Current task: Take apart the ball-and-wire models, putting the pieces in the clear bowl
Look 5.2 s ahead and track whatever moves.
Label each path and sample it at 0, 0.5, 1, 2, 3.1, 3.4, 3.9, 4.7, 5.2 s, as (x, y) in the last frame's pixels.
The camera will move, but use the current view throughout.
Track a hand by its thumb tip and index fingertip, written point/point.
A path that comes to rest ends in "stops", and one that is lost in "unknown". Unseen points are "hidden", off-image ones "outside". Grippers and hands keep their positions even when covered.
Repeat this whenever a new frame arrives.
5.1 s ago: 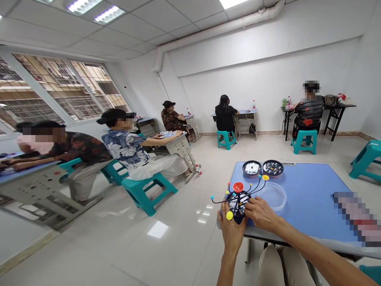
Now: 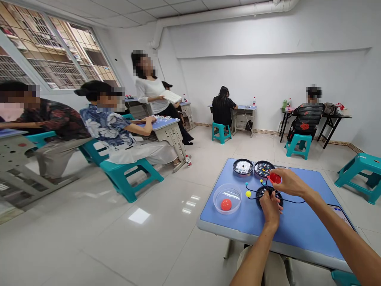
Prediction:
red half sphere: (275, 178) (226, 192) (229, 196) stops
yellow ball: (248, 194) (248, 194) (248, 194) (247, 194) (235, 205) (232, 207) stops
orange-yellow ball: (308, 196) (308, 196) (308, 196) (308, 196) (308, 196) (307, 195) (307, 195) (309, 199) (252, 190)
right hand: (276, 184)/(271, 179) (230, 196)/(227, 195) (248, 180)/(247, 180) (250, 189)/(251, 188) (229, 201)/(230, 198) (283, 179)/(282, 183) (308, 196)/(305, 198) (310, 200)/(308, 202) (252, 193)/(250, 193)

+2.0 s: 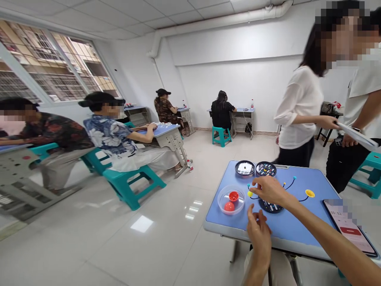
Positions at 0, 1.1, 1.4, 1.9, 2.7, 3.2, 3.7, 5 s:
yellow ball: (250, 193) (239, 204) (236, 207) stops
orange-yellow ball: (310, 193) (310, 193) (309, 192) (308, 191) (310, 195) (255, 188) hidden (240, 202)
left hand: (260, 207)/(255, 202) (254, 195)/(255, 199) (267, 213)/(264, 205) (306, 199)/(308, 195) (305, 200)/(313, 206) (305, 204)/(308, 199) (302, 200)/(307, 198) (291, 184)/(299, 189)
right hand: (252, 188)/(253, 187) (233, 201)/(234, 198) (284, 177)/(283, 180) (308, 192)/(306, 194) (311, 196)/(309, 198) (255, 191)/(253, 191) (237, 202)/(235, 202) (297, 180)/(292, 181)

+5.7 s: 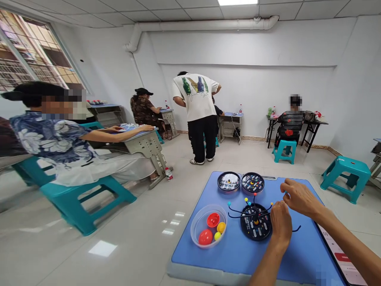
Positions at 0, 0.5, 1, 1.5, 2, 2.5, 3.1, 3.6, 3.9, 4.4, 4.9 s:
small turquoise ball: (285, 193) (226, 210) hidden hidden hidden hidden hidden hidden hidden hidden hidden
small turquoise ball: (229, 204) (229, 204) (229, 204) (229, 204) (232, 207) (236, 207) (236, 209) (205, 216) (204, 220) (203, 230) (203, 230)
tiny yellow ball: (246, 199) (246, 199) (246, 199) (246, 199) (246, 199) (246, 199) (246, 199) (246, 199) (246, 199) (246, 199) (255, 204)
right hand: (290, 194)/(283, 194) (228, 209)/(227, 213) (203, 229)/(201, 229) (233, 199)/(229, 200) (239, 206)/(236, 209) (242, 208)/(242, 212) (242, 210)/(241, 215) (209, 217)/(210, 218) (204, 230)/(202, 232) (247, 191)/(250, 199) (262, 204)/(261, 210)

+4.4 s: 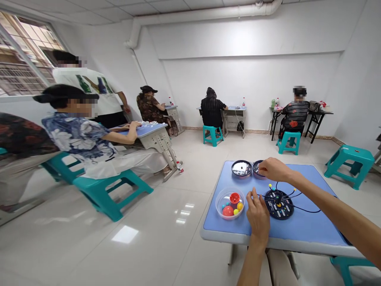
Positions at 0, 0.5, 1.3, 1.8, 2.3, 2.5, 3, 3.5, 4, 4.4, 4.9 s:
tiny yellow ball: (270, 186) (268, 183) (231, 191) (221, 211) stops
tiny red ball: (266, 178) (266, 178) (266, 178) (266, 178) (266, 178) (266, 178) (266, 178) (266, 178) (277, 177) (277, 178) (244, 178)
left hand: (259, 199)/(255, 189) (268, 190)/(271, 185) (269, 190)/(271, 189) unknown
right hand: (261, 173)/(263, 179) (273, 183)/(272, 188) (234, 191)/(237, 194) (250, 185)/(254, 189) unknown

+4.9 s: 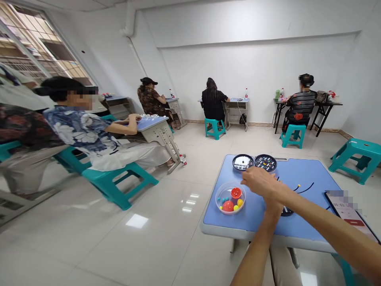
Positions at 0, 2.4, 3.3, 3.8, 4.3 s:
black round model base: (285, 208) (285, 208) (283, 199) stops
tiny orange ball: (299, 186) (239, 184) hidden hidden hidden
short black wire: hidden hidden (279, 179) (282, 186) (282, 189)
left hand: (278, 180)/(279, 177) (275, 205)/(280, 205) (282, 192)/(283, 194) (283, 191)/(282, 188) (283, 191)/(280, 191)
right hand: (244, 180)/(248, 182) (242, 184)/(241, 187) (287, 180)/(288, 186) (287, 186)/(287, 193) (287, 186)/(290, 196)

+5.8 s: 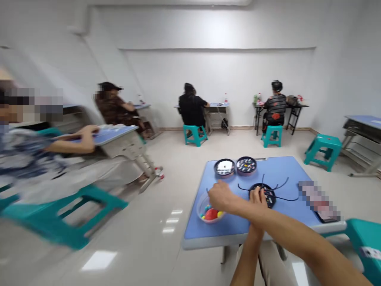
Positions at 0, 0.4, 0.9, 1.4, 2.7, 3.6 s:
short black wire: (208, 192) (216, 203) stops
short black wire: (263, 178) (263, 178) (264, 180) (247, 181) (210, 201) (210, 201)
curved black wire: (282, 184) (282, 184) (282, 184) (282, 184) (282, 184) (263, 175)
left hand: (261, 192)/(259, 188) (260, 198)/(261, 198) (263, 194)/(263, 189) (262, 196)/(265, 195) (263, 193)/(264, 187) (262, 193)/(260, 185)
right hand: (213, 201)/(215, 199) (215, 198)/(221, 198) (268, 187)/(268, 192) (252, 184)/(252, 187) (270, 187)/(265, 190) (272, 184)/(269, 184)

